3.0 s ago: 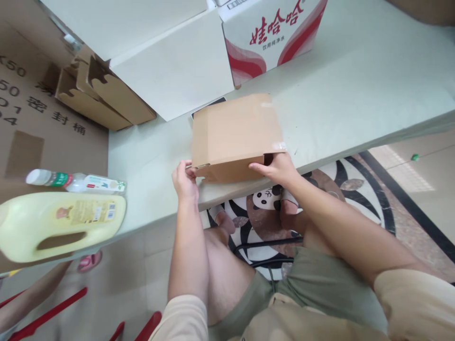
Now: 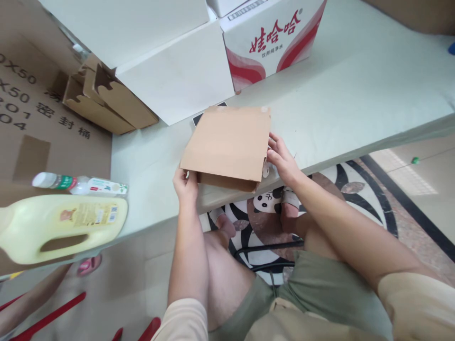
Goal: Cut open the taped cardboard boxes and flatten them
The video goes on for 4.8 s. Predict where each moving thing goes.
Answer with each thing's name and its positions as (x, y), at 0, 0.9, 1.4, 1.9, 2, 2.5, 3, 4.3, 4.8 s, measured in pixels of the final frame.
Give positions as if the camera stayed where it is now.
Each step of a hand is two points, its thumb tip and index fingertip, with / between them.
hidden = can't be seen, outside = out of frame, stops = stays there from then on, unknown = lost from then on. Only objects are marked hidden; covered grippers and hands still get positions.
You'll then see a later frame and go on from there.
brown cardboard box: (229, 147) (236, 142) (237, 143) (232, 142) stops
right hand: (268, 148)/(263, 130) (267, 153)/(269, 134) (269, 153)/(269, 136) (267, 151)/(266, 139) stops

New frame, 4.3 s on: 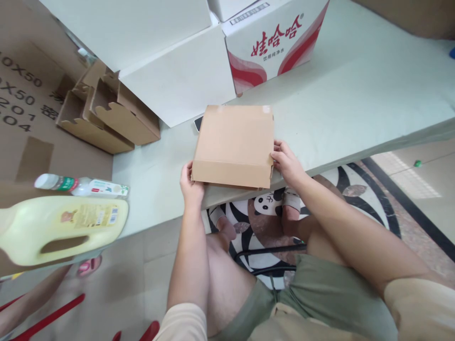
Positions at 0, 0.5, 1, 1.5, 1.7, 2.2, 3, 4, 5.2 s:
brown cardboard box: (234, 146) (235, 146) (234, 146) (234, 147) (234, 147) (234, 147) (220, 142) (224, 147) (221, 148)
left hand: (203, 169)/(197, 162) (204, 171)/(198, 162) (204, 169)/(198, 162) (204, 169)/(197, 162) (203, 170)/(197, 162) (204, 170)/(197, 162) (192, 166)/(188, 162) (197, 167)/(192, 165) (191, 167)/(189, 162)
right hand: (268, 154)/(268, 144) (269, 154)/(267, 144) (269, 154)/(267, 144) (269, 154)/(267, 144) (269, 154)/(267, 144) (269, 154)/(266, 144) (272, 149)/(267, 145) (268, 152)/(264, 150) (266, 155)/(260, 151)

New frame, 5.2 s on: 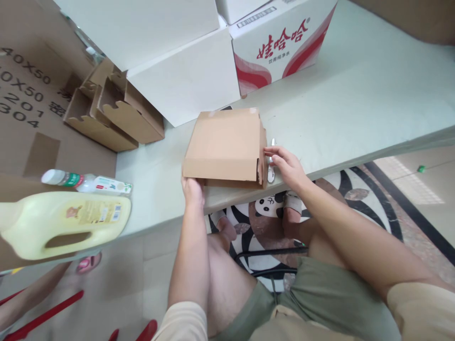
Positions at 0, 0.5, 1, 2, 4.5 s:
brown cardboard box: (225, 148) (224, 148) (224, 149) (216, 135) (148, 137)
white utility knife: (272, 165) (272, 165) (272, 165) (274, 158) (290, 143)
right hand: (270, 156)/(264, 152) (270, 157)/(265, 166) (269, 156)/(264, 165) (270, 166)/(269, 157) (283, 144)/(276, 148)

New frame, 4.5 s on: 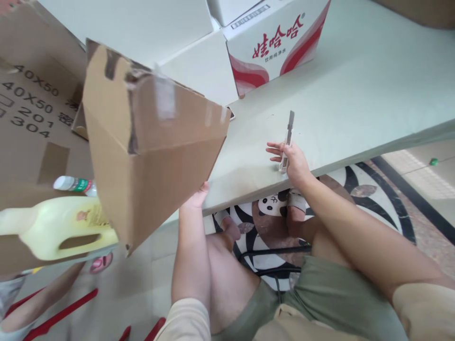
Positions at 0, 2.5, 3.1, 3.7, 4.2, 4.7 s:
brown cardboard box: (149, 142) (243, 191) (225, 158) outside outside outside
white utility knife: (287, 142) (275, 145) stops
left hand: (184, 176)/(187, 165) (213, 165)/(219, 167) (183, 166)/(192, 165) (170, 174)/(183, 169) (169, 171)/(180, 169) (164, 185)/(161, 186)
right hand: (281, 143)/(274, 147) (271, 149)/(272, 151) (266, 162)/(265, 159) outside (327, 97)/(331, 100) (203, 147)/(205, 147)

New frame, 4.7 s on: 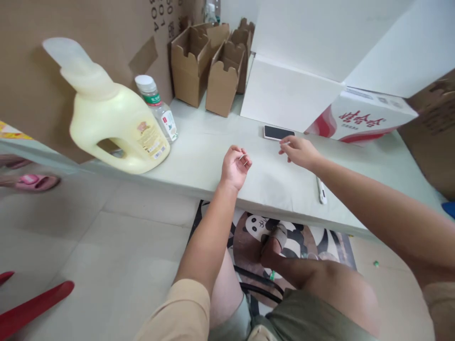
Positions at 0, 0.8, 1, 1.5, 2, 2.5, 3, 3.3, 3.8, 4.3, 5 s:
brown cardboard box: (225, 81) (227, 91) (256, 130) (295, 172) (291, 174) (287, 150) (274, 154) (270, 156) (271, 159) (271, 153) (258, 132)
white utility knife: (321, 190) (321, 190) (321, 190) (321, 190) (321, 190) (321, 190) (321, 180) (333, 176) (346, 177) (340, 181) (331, 182)
left hand: (243, 153)/(237, 152) (213, 146)/(209, 147) (200, 138)/(197, 137) (294, 154)/(284, 138) (291, 157)/(288, 155) (274, 156)/(271, 160) (277, 154)/(275, 156) (273, 154)/(271, 156) (277, 156)/(273, 158) (278, 153)/(275, 153) (266, 140)/(270, 142)
right hand: (281, 147)/(278, 147) (244, 102)/(245, 105) (289, 138)/(287, 130) (343, 186)/(356, 170) (364, 192)/(341, 176) (356, 197)/(336, 166) (323, 192)/(321, 183) (332, 189)/(329, 180) (341, 192)/(339, 175) (335, 195)/(330, 178) (324, 194)/(319, 179)

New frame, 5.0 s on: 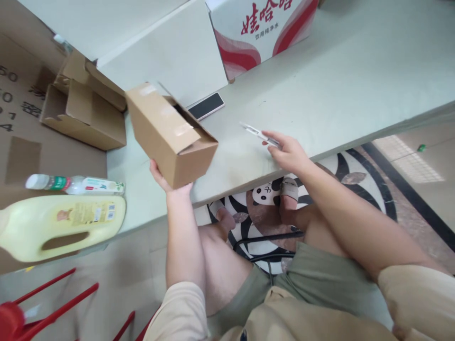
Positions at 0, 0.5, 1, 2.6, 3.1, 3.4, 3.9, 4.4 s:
brown cardboard box: (171, 135) (212, 134) (220, 137) (220, 144) (225, 142) (220, 142) (232, 140) (222, 140)
white utility knife: (261, 135) (256, 124) (256, 124) hidden hidden hidden hidden hidden
left hand: (153, 155)/(172, 146) (178, 154)/(188, 151) (181, 154)/(189, 154) (182, 153)/(187, 156) (190, 158)/(189, 156) (188, 156)/(185, 154) (194, 160)/(190, 151) (186, 154)/(186, 150)
right hand: (267, 149)/(256, 135) (250, 164)/(244, 140) (245, 169)/(241, 141) (282, 124)/(266, 129) (284, 123)/(264, 127) (275, 127)/(263, 126) (276, 127)/(264, 124) (275, 127)/(270, 119)

